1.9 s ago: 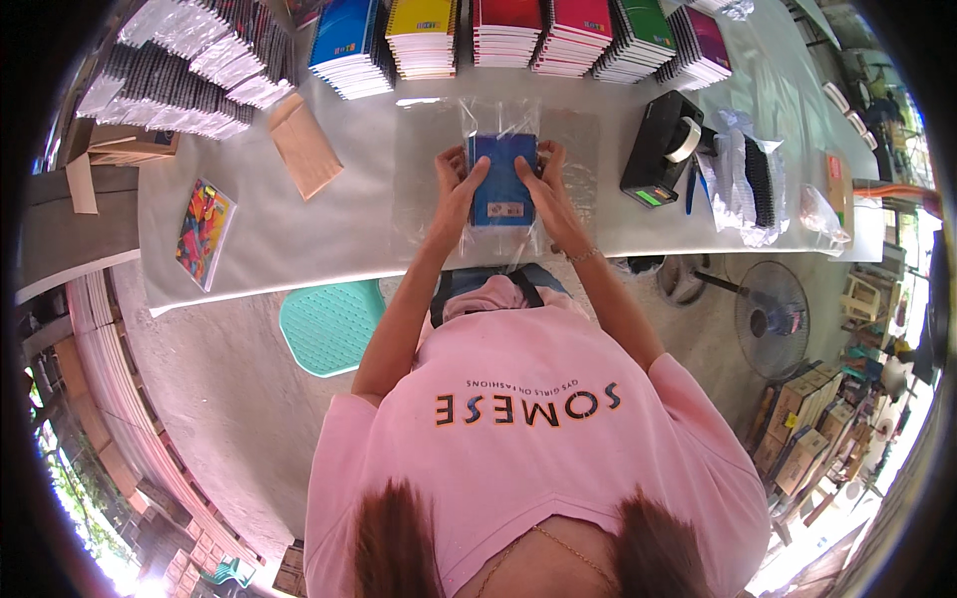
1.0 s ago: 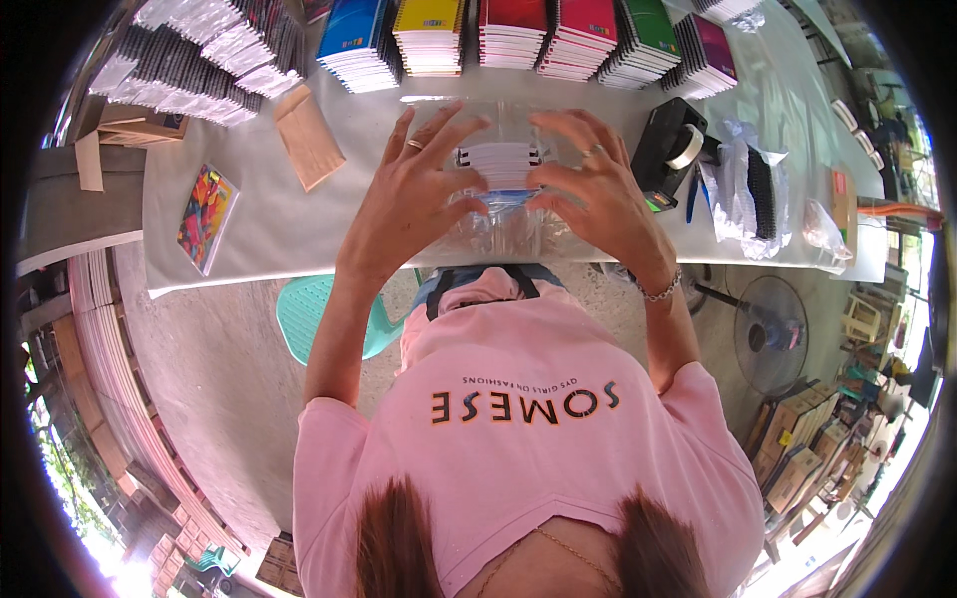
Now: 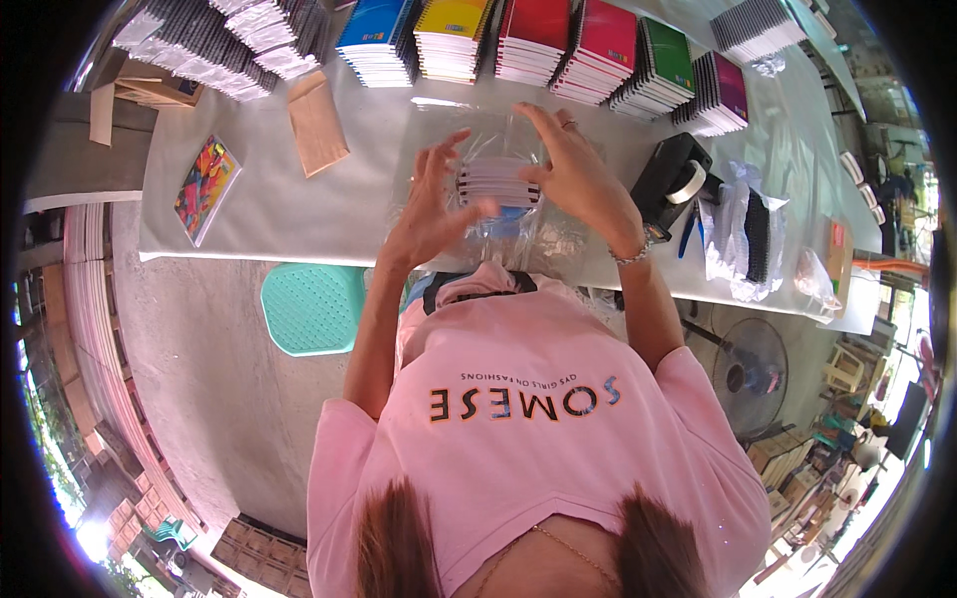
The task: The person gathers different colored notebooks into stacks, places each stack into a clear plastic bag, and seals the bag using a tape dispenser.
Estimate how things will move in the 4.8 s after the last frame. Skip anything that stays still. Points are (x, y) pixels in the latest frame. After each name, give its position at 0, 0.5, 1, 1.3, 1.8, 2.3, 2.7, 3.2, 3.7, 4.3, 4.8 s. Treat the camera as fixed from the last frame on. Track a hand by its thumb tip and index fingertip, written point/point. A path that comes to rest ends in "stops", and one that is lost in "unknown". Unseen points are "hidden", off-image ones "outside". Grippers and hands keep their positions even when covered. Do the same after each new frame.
left hand: (485, 202)/(464, 137) (471, 171)/(473, 113) (473, 234)/(446, 154) (491, 220)/(448, 174) (480, 215)/(475, 182) (482, 206)/(491, 186) (488, 171)/(485, 149) (486, 184)/(497, 171) (491, 212)/(497, 201) (493, 206)/(496, 206) (486, 215)/(495, 212)
right hand: (525, 155)/(525, 116) (549, 163)/(544, 135) (568, 204)/(577, 169) (524, 238)/(542, 189) (509, 233)/(526, 179) (511, 206)/(513, 190) (511, 179)/(506, 153) (506, 215)/(503, 174) (531, 211)/(541, 187) (672, 225)/(667, 227) (604, 237)/(598, 242)

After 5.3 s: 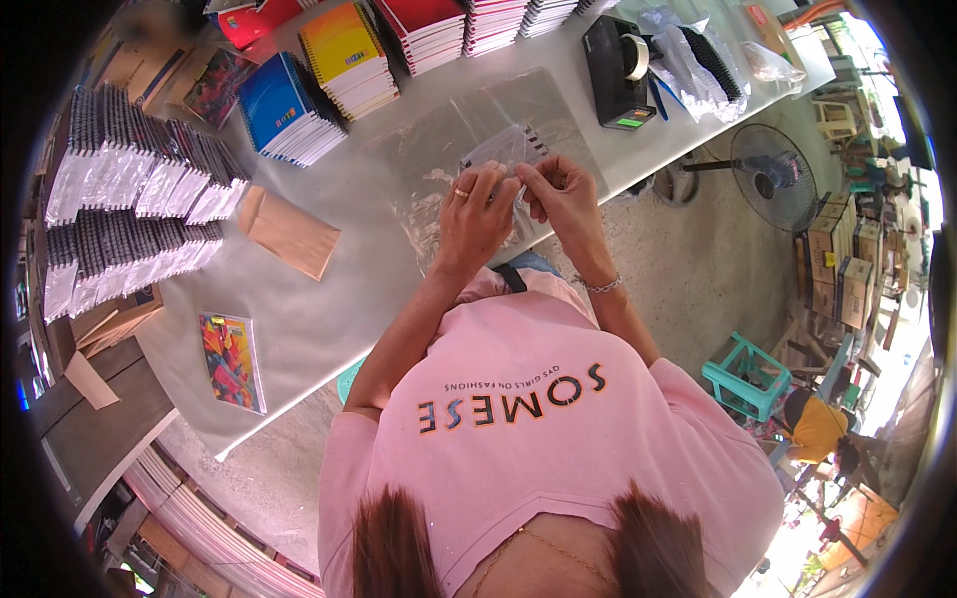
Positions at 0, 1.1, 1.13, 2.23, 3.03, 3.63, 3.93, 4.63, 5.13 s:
stack of spiral notebooks in clear plastic bag: (505, 157) (507, 125) (505, 122) (526, 135) (508, 142) (508, 135) (507, 137) (511, 137) (515, 139)
left hand: (506, 198)/(511, 186) (501, 156)/(461, 94) (495, 161)/(454, 102) (427, 139)/(389, 93) (500, 178)/(494, 158) (485, 139)/(465, 123) (489, 139)/(479, 122) (509, 171)/(508, 141) (513, 167)/(515, 152)
right hand: (522, 167)/(527, 179) (523, 169)/(509, 141) (529, 159)/(516, 123) (573, 68)/(552, 44) (530, 168)/(513, 138) (510, 122)/(500, 109) (511, 122)/(499, 115) (527, 163)/(511, 134) (634, 96)/(640, 91)

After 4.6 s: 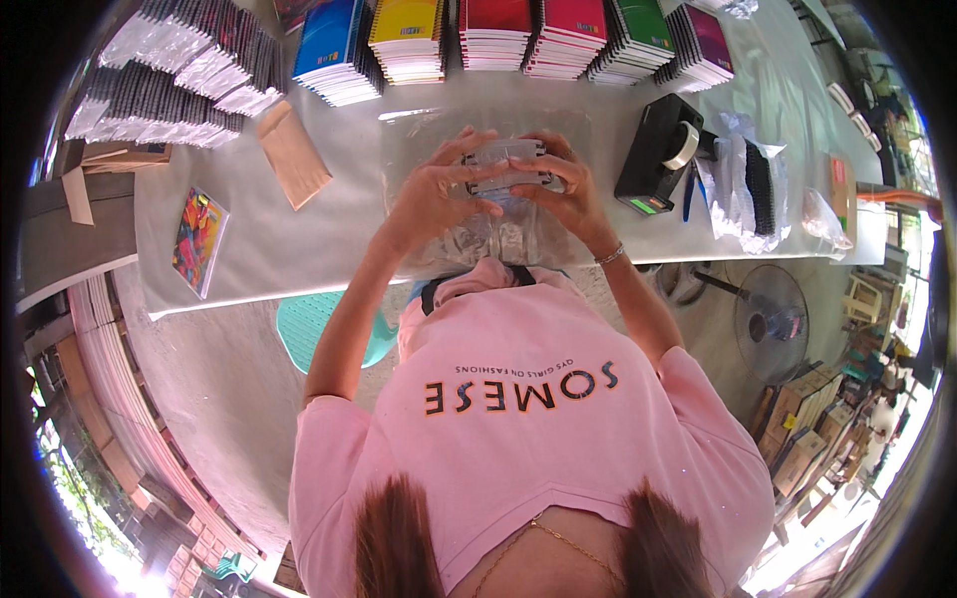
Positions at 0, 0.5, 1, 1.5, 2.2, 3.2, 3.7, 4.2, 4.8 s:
stack of spiral notebooks in clear plastic bag: (505, 167) (509, 170) (509, 167) (510, 167) (504, 168) (470, 153) (441, 221) (458, 178) (491, 196)
left hand: (494, 197)/(506, 170) (501, 195)/(507, 183) (502, 191)/(501, 189) (499, 195)/(499, 191) (500, 206)/(520, 163) (454, 171)/(454, 127) (377, 268)/(434, 131) (377, 185)/(428, 134) (493, 226)/(467, 151)
right hand: (515, 197)/(513, 164) (665, 183)/(675, 181) (675, 194)/(665, 197) (583, 204)/(577, 210) (523, 180)/(528, 199) (485, 192)/(502, 130) (538, 165)/(481, 139) (498, 173)/(494, 106) (518, 220)/(484, 179)

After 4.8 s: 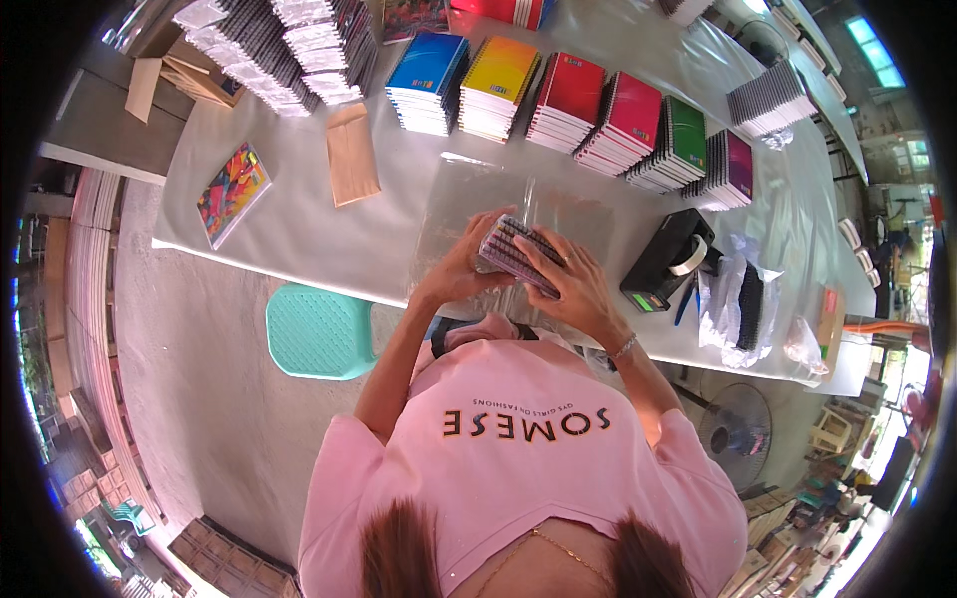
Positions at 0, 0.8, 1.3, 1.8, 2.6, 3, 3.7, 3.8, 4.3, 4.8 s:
stack of spiral notebooks in clear plastic bag: (522, 254) (517, 255) (525, 261) (539, 242) (354, 127) (260, 144) (253, 152) (254, 157) (263, 148) (263, 148)
left hand: (511, 283)/(510, 210) (514, 285)/(504, 227) (511, 283)/(504, 226) (494, 264)/(474, 169) (341, 200)/(296, 140) (241, 168)/(254, 147) (239, 171)/(239, 162) (242, 170)/(244, 159) (220, 135)/(223, 92) (455, 264)/(476, 234)
right hand: (536, 284)/(521, 238) (492, 211)/(493, 171) (520, 214)/(530, 175) (572, 242)/(553, 222) (384, 125)/(407, 81) (274, 162)/(300, 107) (479, 216)/(474, 205) (491, 223)/(488, 212) (446, 236)/(445, 216) (438, 247)/(441, 229)

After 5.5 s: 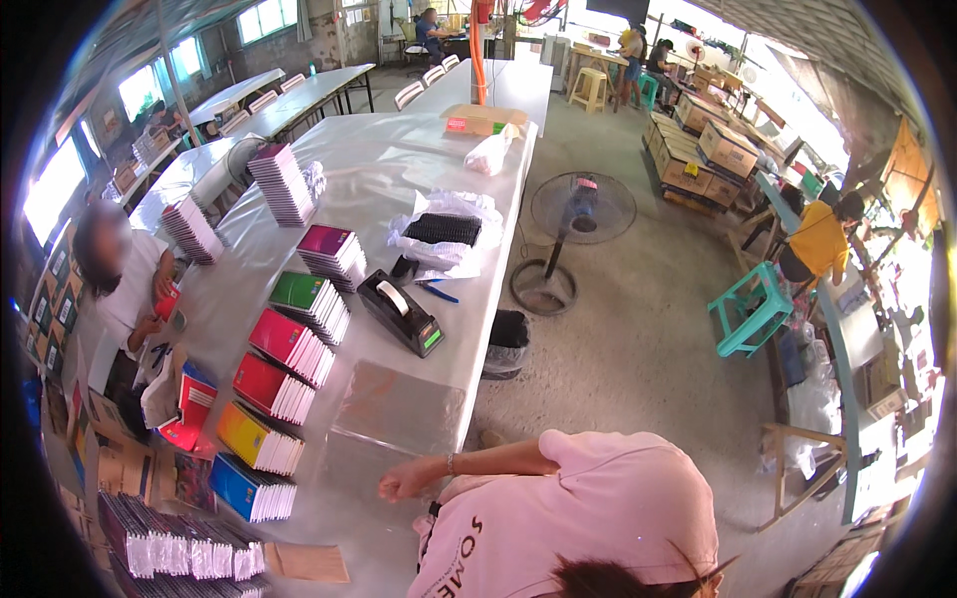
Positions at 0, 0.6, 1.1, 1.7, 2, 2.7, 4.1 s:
left hand: (381, 489)/(364, 478) (386, 481)/(375, 475) (388, 469)/(381, 467) (392, 437)/(390, 440) (391, 424)/(391, 430) (327, 491)/(334, 495) (296, 556)/(295, 539)
right hand: (394, 502)/(386, 499) (395, 502)/(390, 501) (409, 500)/(403, 499) (420, 455)/(408, 456) (420, 444)/(410, 446) (415, 432)/(407, 435) (264, 492)/(254, 491)

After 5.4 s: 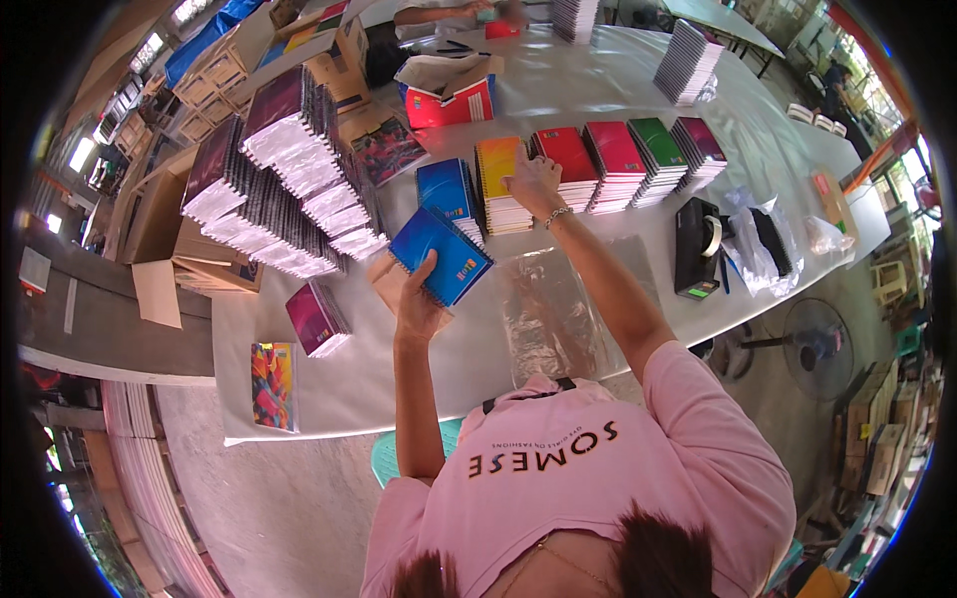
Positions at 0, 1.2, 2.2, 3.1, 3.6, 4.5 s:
blue spiral notebook: (441, 256) (593, 320) hidden hidden hidden hidden
yellow spiral notebook: (499, 166) (547, 288) (606, 211) (610, 210) (614, 201) (605, 220)
pink spiral notebook: (615, 148) (609, 148) (617, 257) (620, 251) (655, 246) (646, 257)
green spiral notebook: (658, 144) (658, 144) (655, 141) (651, 136) (622, 256) (613, 273)
left hand: (431, 252)/(442, 243) (547, 294)/(546, 285) (601, 243)/(592, 241) (585, 227)/(590, 222) (606, 240)/(608, 236) (586, 265)/(593, 257)
right hand: (502, 182)/(521, 143) (610, 157)/(621, 136) (660, 153)/(672, 146) (660, 150)/(659, 137) (663, 210)/(661, 197) (694, 146)/(702, 155)

